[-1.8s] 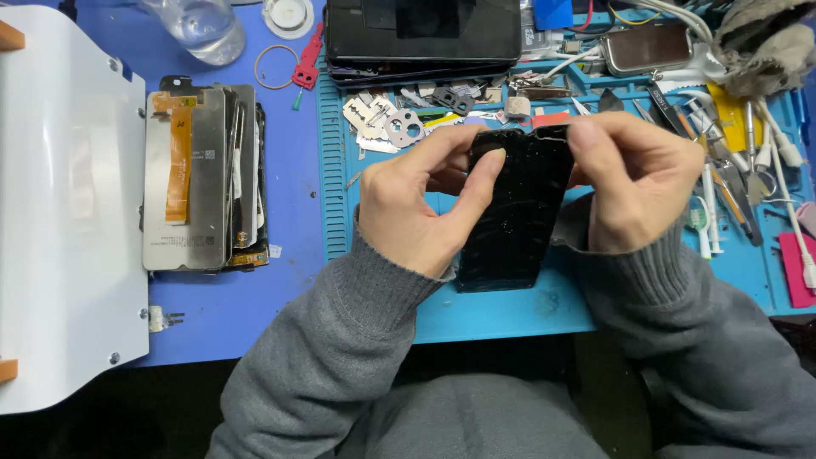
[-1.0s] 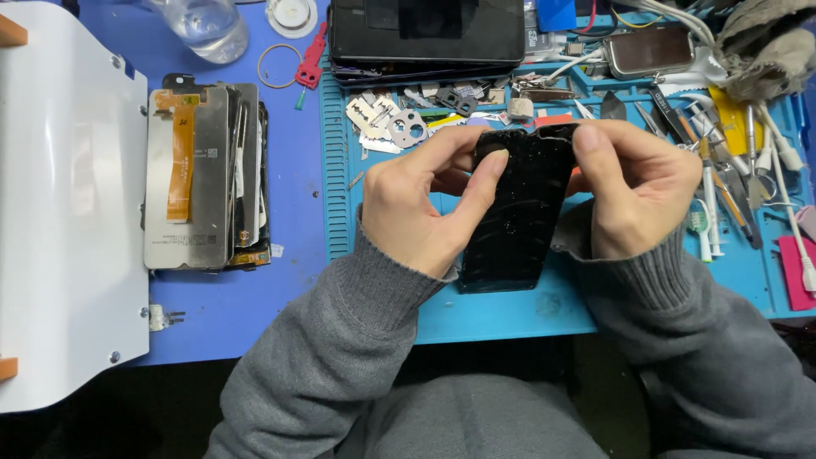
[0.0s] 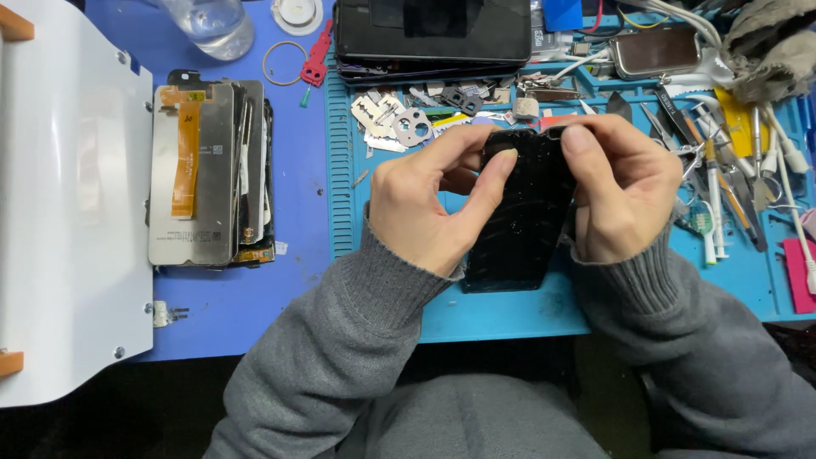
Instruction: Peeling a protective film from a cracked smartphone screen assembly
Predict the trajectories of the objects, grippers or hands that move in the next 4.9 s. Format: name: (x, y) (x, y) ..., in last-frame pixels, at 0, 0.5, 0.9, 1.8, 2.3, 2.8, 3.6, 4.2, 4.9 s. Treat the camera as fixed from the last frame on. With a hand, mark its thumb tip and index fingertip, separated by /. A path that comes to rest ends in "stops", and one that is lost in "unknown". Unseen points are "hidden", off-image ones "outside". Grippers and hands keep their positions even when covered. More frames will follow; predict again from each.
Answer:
cracked black smartphone screen assembly: (520, 210) (521, 212) (519, 210) (523, 212) (520, 211) (533, 211) (552, 229) (546, 225) (540, 219)
left hand: (507, 159)/(503, 141) (508, 163)/(507, 144) (508, 161)/(504, 143) (511, 165)/(510, 146) (509, 162)/(505, 141) (498, 156)/(514, 106) (598, 138)/(585, 134) (628, 136)/(590, 133) (583, 129)/(567, 140)
right hand: (575, 132)/(553, 130) (591, 148)/(560, 130) (587, 127)/(557, 135) (583, 145)/(552, 131) (566, 126)/(545, 137) (573, 148)/(569, 129) (575, 159)/(571, 160) (589, 147)/(576, 152) (573, 160)/(572, 144)

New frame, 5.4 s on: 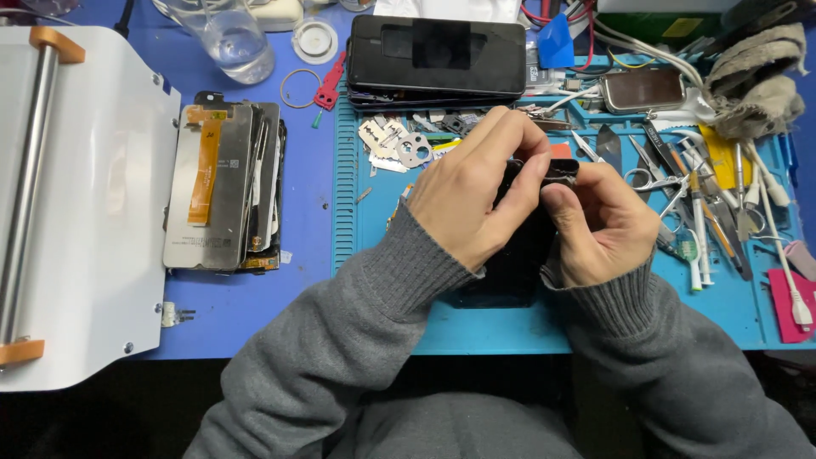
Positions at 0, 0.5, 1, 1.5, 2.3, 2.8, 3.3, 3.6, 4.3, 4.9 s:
left hand: (543, 159)/(536, 165) (538, 170)/(540, 164) (544, 168)/(536, 168) (540, 170)/(529, 167) (566, 181)/(528, 166) (526, 167)/(521, 165) (518, 175)/(523, 167) (519, 165)/(520, 161) (545, 165)/(522, 162) (537, 169)/(521, 164)
right hand: (552, 187)/(553, 173) (556, 189)/(554, 174) (553, 190)/(554, 175) (555, 187)/(555, 177) (563, 187)/(565, 185) (557, 186)/(555, 178) (557, 187)/(560, 183) (552, 187)/(560, 194) (555, 186)/(559, 186) (573, 186)/(560, 202)

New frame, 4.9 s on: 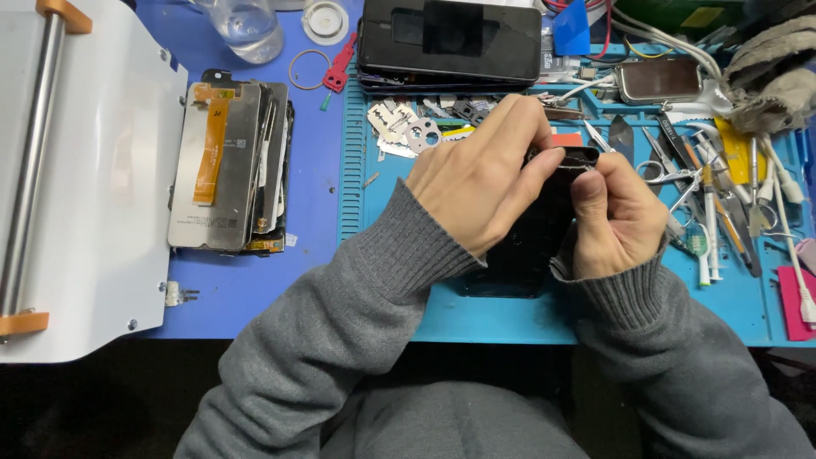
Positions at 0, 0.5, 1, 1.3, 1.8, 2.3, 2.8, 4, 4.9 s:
left hand: (556, 153)/(538, 149) (522, 168)/(532, 147) (515, 170)/(527, 147) (522, 172)/(530, 147) (524, 170)/(530, 147) (525, 168)/(527, 148) (549, 167)/(520, 142) (535, 179)/(542, 112) (537, 157)/(527, 157)
right hand: (589, 174)/(574, 191) (563, 149)/(556, 149) (562, 151)/(558, 166) (578, 187)/(566, 161) (580, 186)/(567, 178) (591, 181)/(571, 192) (587, 182)/(576, 189) (585, 179)/(576, 186) (588, 183)/(581, 191)

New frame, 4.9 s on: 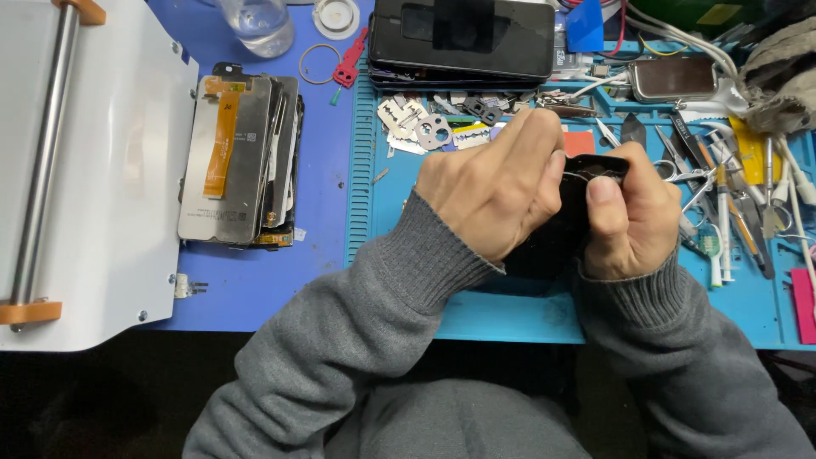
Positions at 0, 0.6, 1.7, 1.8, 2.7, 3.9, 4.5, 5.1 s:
left hand: (554, 151)/(544, 151) (556, 148)/(546, 143) (525, 129)/(536, 113) (569, 159)/(538, 131) (538, 160)/(538, 145) (556, 158)/(537, 147) (557, 150)/(533, 138) (527, 145)/(549, 127)

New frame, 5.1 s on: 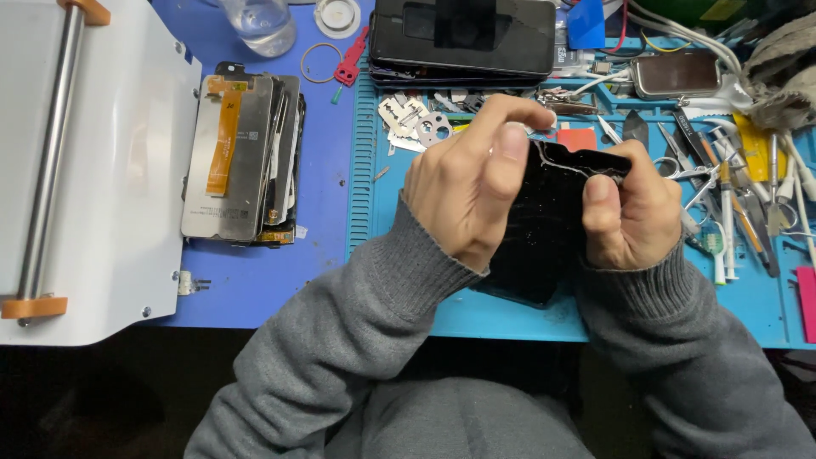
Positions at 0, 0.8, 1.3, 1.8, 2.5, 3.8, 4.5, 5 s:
cracked black smartphone screen assembly: (543, 223) (545, 224) (545, 224) (535, 208) stops
left hand: (523, 138)/(547, 121) (570, 154)/(523, 145) (553, 160)/(534, 147) (523, 154)/(523, 132) (533, 152)/(523, 138) (510, 143)/(533, 133) (556, 156)/(522, 146) (530, 142)/(532, 140)
right hand: (598, 180)/(597, 179) (601, 181)/(601, 182) (603, 182)/(601, 179) (583, 170)/(595, 124) (586, 167)/(607, 140) (585, 166)/(597, 132) stops

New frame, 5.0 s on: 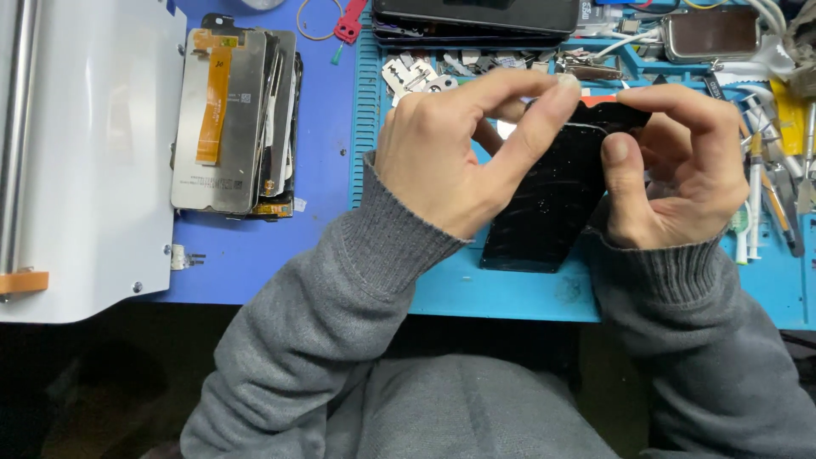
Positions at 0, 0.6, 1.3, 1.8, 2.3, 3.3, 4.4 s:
left hand: (564, 102)/(561, 102) (523, 111)/(559, 89) (494, 87)/(518, 92) (536, 102)/(539, 119) (558, 90)/(510, 131) (510, 103)/(533, 82) (528, 125)/(538, 114)
right hand: (619, 133)/(637, 94) (615, 133)/(638, 94) (619, 131)/(636, 94) (611, 132)/(631, 97) (618, 133)/(637, 97) (621, 136)/(643, 98) (630, 149)/(633, 101)

